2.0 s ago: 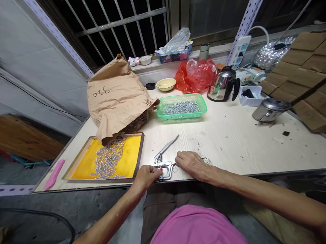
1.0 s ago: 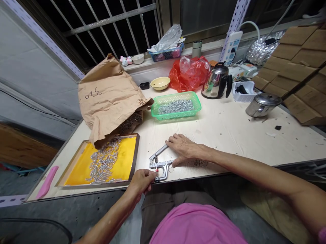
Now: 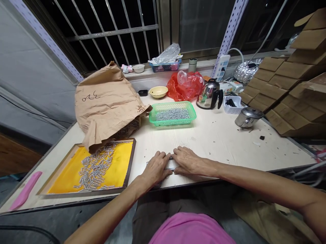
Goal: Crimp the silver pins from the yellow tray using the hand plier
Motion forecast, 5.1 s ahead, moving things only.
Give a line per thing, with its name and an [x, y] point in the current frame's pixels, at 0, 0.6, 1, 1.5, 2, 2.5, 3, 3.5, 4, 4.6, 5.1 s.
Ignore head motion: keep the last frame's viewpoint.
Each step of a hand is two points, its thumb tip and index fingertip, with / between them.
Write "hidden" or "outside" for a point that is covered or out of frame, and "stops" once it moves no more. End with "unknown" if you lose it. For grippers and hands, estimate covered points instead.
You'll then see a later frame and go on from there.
silver hand plier: [171, 164] [169, 163] [156, 174] [158, 166] [157, 177] [157, 177] [157, 177] [157, 177] [157, 174] stops
small silver pin: hidden hidden hidden hidden hidden hidden [113, 163] [103, 172] [142, 177] [150, 184] [149, 183]
left hand: [171, 171]/[170, 159] [169, 169]/[169, 162] [179, 184]/[181, 174] [189, 205]/[184, 194] [105, 169]/[109, 171] [107, 164]/[109, 167] [114, 164]/[115, 165] [103, 171]/[104, 173] [142, 176]/[142, 180] [153, 180]/[147, 187] [155, 181]/[146, 188]
right hand: [175, 171]/[175, 160] [172, 168]/[172, 160] [170, 149]/[171, 150] [143, 188]/[146, 188] [161, 116]/[162, 112] [166, 161]/[165, 161] [125, 160]/[123, 164] [110, 169]/[114, 172] [167, 177]/[169, 174] [169, 173]/[171, 172] [169, 177]/[161, 152]

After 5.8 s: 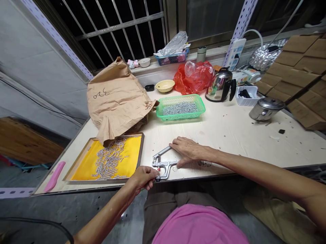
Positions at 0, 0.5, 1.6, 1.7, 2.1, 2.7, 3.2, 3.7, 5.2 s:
silver hand plier: [165, 163] [165, 163] [166, 163] [167, 163] [178, 160] [173, 158] [171, 159] [159, 166] [161, 167]
left hand: [163, 172]/[156, 178] [163, 172]/[157, 177] [159, 168]/[157, 174] [163, 169]/[162, 164] [176, 167]/[177, 149] [175, 160]/[171, 158] [174, 165]/[174, 154] [185, 177]/[186, 165] [130, 159]/[132, 161]
right hand: [178, 168]/[173, 149] [177, 167]/[174, 150] [178, 167]/[180, 159] [179, 166]/[180, 160] [183, 171]/[181, 154] [175, 157]/[178, 160] [175, 159]/[175, 152] [165, 152]/[164, 152] [170, 167]/[172, 169]

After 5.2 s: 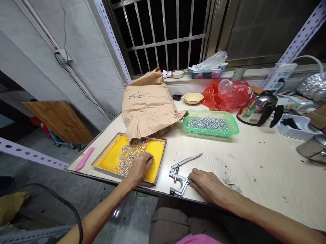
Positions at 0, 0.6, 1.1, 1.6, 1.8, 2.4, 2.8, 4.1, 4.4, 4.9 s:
silver hand plier: [181, 178] [180, 176] [181, 176] [180, 176] [180, 176] [180, 176] [180, 176] [196, 175] stops
small silver pin: [153, 158] [175, 181] [175, 184] [175, 184] [174, 184] [174, 184] [175, 183] hidden hidden hidden
left hand: [152, 160]/[153, 163] [176, 180]/[174, 186] [178, 181]/[172, 189] [176, 182]/[172, 189] [176, 183]/[172, 189] [178, 185]/[171, 188] [181, 184]/[172, 188] [195, 183]/[197, 165] [197, 179]/[195, 173] [197, 180]/[198, 170]
right hand: [192, 182]/[193, 185] [191, 180]/[193, 182] [191, 180]/[193, 182] [192, 181]/[193, 183] [191, 181]/[193, 183] [192, 181]/[192, 183] [194, 189]/[190, 159] [204, 188]/[201, 170] [202, 180]/[203, 175] [201, 183]/[200, 170]

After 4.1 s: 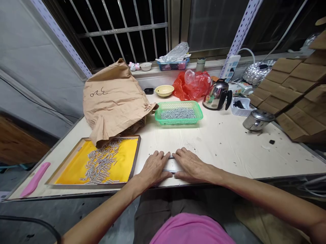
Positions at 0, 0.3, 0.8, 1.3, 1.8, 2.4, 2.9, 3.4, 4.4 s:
silver hand plier: [172, 165] [171, 165] [170, 165] [157, 172] [160, 165] [156, 176] [155, 169] [161, 163] [162, 164]
left hand: [170, 174]/[170, 156] [170, 170]/[169, 165] [171, 170]/[171, 161] [178, 180]/[183, 178] [183, 190]/[183, 182] [111, 163]/[114, 165] [111, 164]/[113, 167] [154, 172]/[152, 173] [162, 171]/[153, 179]
right hand: [177, 176]/[174, 160] [175, 169]/[176, 164] [174, 173]/[173, 160] [172, 148]/[173, 149] [145, 186]/[149, 184] [175, 113]/[169, 106] [167, 174]/[168, 173] [171, 163]/[173, 164] [170, 164]/[171, 162]

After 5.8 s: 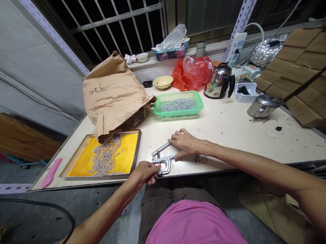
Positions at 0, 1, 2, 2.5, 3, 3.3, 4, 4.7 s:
silver hand plier: [164, 159] [174, 150] [162, 152] [155, 158] [162, 156] stops
small silver pin: hidden hidden hidden hidden [149, 155] [157, 162] [156, 167] [157, 170]
left hand: [164, 166]/[156, 175] [174, 152]/[173, 152] [192, 188]/[189, 181] [118, 150]/[117, 155] [148, 153]/[149, 158] [158, 160]/[156, 165] [159, 164]/[152, 173] [160, 166]/[152, 176]
right hand: [174, 159]/[173, 144] [176, 151]/[179, 151] [158, 170]/[160, 169] [159, 107]/[155, 106] [174, 161]/[176, 160] [174, 160]/[175, 160] [175, 161]/[176, 162] [172, 161]/[168, 148]

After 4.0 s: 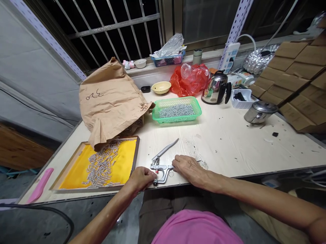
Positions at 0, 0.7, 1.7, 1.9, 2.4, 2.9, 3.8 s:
silver hand plier: [163, 167] [163, 168] [176, 160] [177, 160] [161, 171] [161, 165] [158, 174]
left hand: [159, 174]/[152, 183] [160, 175]/[152, 186] [176, 162]/[175, 161] [176, 163]/[175, 161] [183, 180]/[185, 171] [183, 206]/[185, 199] [125, 162]/[125, 163]
right hand: [175, 170]/[177, 171] [173, 170]/[168, 156] [179, 161]/[182, 161] [178, 162]/[181, 159] [176, 147]/[177, 146] [149, 184]/[153, 184] [121, 164]/[123, 159]

